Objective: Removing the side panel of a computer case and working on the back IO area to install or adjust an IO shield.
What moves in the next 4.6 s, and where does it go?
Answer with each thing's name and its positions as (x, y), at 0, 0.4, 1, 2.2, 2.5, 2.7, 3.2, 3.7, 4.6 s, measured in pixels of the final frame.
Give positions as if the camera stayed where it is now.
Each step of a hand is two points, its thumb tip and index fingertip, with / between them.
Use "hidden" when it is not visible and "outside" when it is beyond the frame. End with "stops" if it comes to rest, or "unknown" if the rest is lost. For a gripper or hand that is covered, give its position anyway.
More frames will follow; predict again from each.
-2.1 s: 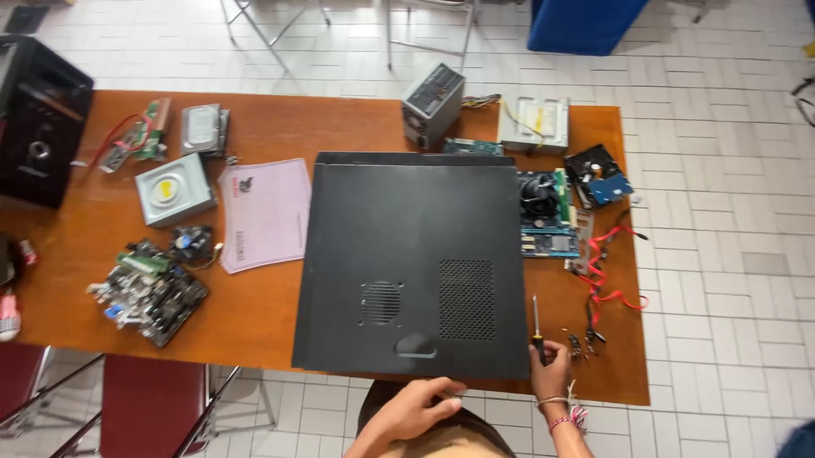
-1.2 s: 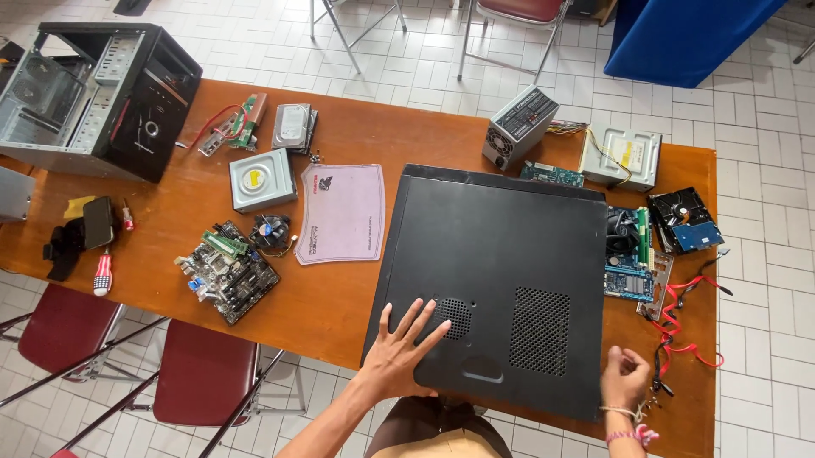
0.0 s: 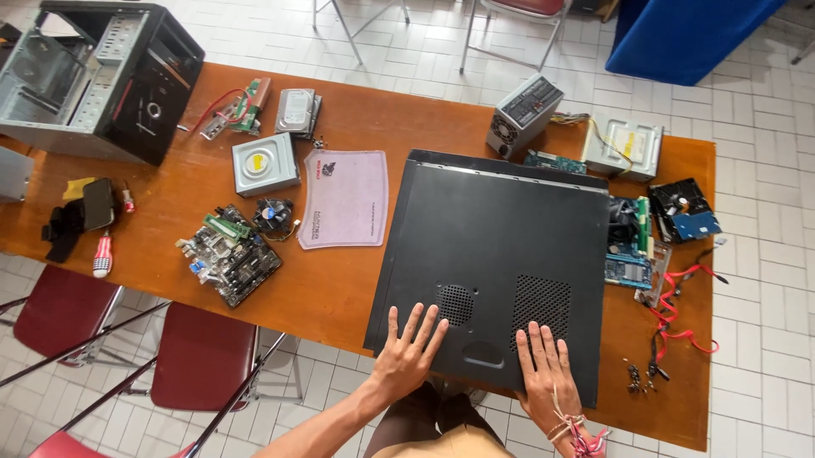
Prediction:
black vented side panel: (492, 280) (491, 280) (499, 284) (564, 111) (563, 98) (562, 96) (559, 109) (545, 161) (484, 263)
left hand: (418, 346)/(446, 322) (417, 347)/(446, 324) (441, 383)/(446, 318) (532, 37)/(467, 22) outside outside (537, 26)/(467, 16) (441, 218)/(464, 219) (439, 310)/(450, 314)
right hand: (518, 386)/(520, 333) (516, 389)/(519, 334) (514, 391)/(527, 335) (640, 73)/(657, 88) (642, 45)/(668, 24) (641, 42)/(668, 20) (640, 56)/(675, 51) (637, 160)/(651, 158) (597, 337)/(590, 294)

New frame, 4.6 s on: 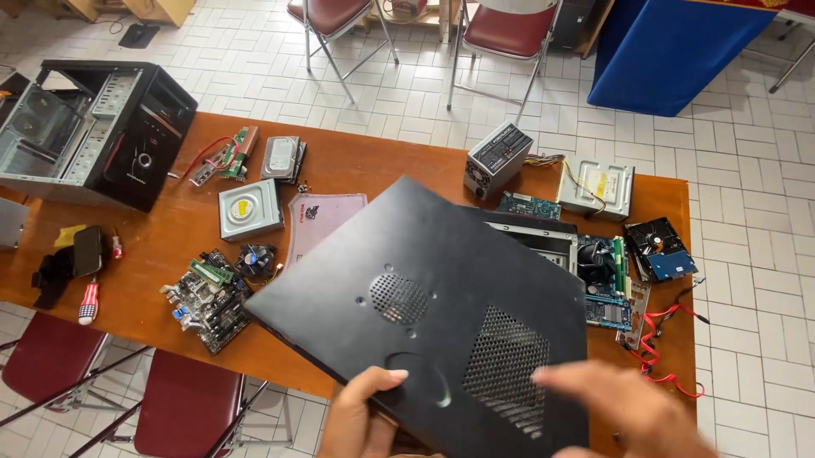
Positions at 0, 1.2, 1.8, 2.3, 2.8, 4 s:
black vented side panel: (439, 318) (484, 329) (487, 292) (476, 278) (523, 277) (494, 269)
left hand: (398, 364)/(410, 367) (380, 277)/(365, 277) (379, 201)/(363, 198) (416, 149)/(412, 171) (367, 313)/(362, 300) (343, 330)/(357, 311)
right hand: (551, 393)/(547, 346) (585, 364)/(582, 369) (568, 365)/(565, 361) (582, 347)/(567, 331) (626, 367)/(620, 361) (608, 359)/(610, 377)

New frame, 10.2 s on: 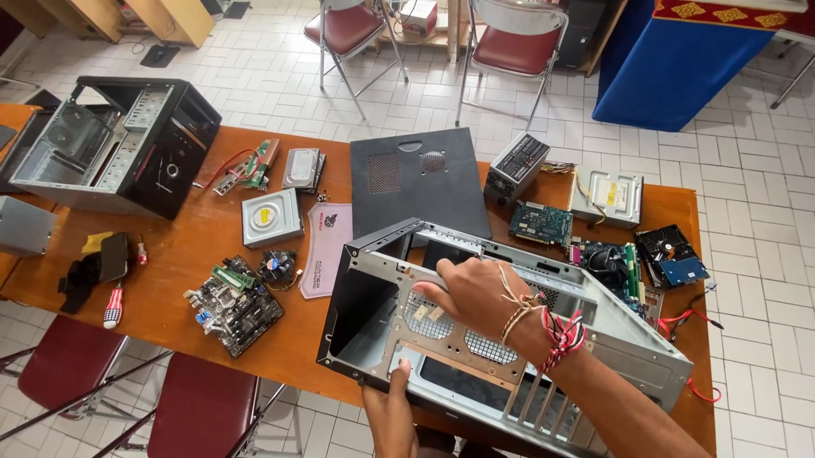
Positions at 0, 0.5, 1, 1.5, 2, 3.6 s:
black computer case with bare metal interior: (497, 341) (481, 329) (508, 325) (544, 335) (599, 344) (598, 359)
left hand: (403, 361)/(386, 349) (405, 329)/(376, 300) (455, 314)/(385, 261) (491, 328)/(419, 255) (590, 371)/(496, 276) (511, 388)/(510, 293)
right hand: (418, 288)/(456, 291) (471, 240)/(498, 265) (558, 271)/(562, 295) (607, 300)/(608, 326) (688, 347)/(676, 379) (617, 269)/(658, 228)

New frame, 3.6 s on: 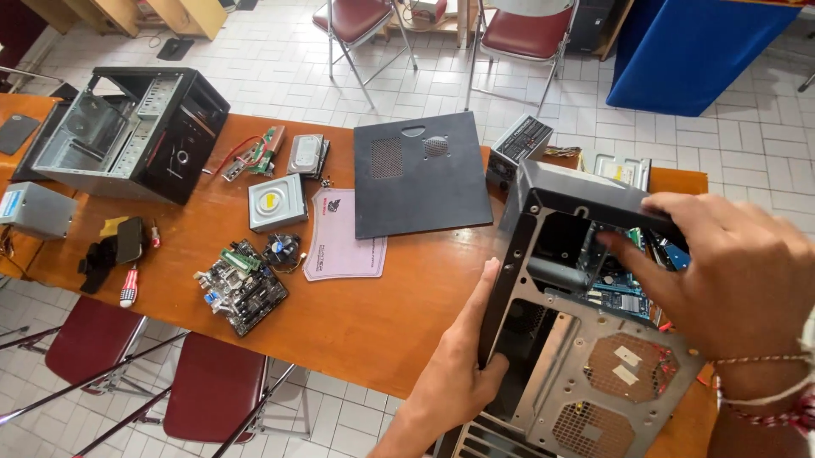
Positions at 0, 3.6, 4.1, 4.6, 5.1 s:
black computer case with bare metal interior: (579, 331) (485, 331) (490, 325) (492, 326) (483, 324)
left hand: (492, 358)/(493, 265) (374, 308)/(388, 277) (379, 304)/(397, 284) (378, 339)/(375, 323) (366, 363)/(363, 347)
right hand: (604, 243)/(648, 202) outside (557, 457)/(579, 439) (591, 438)/(604, 417) (600, 408)/(604, 403)

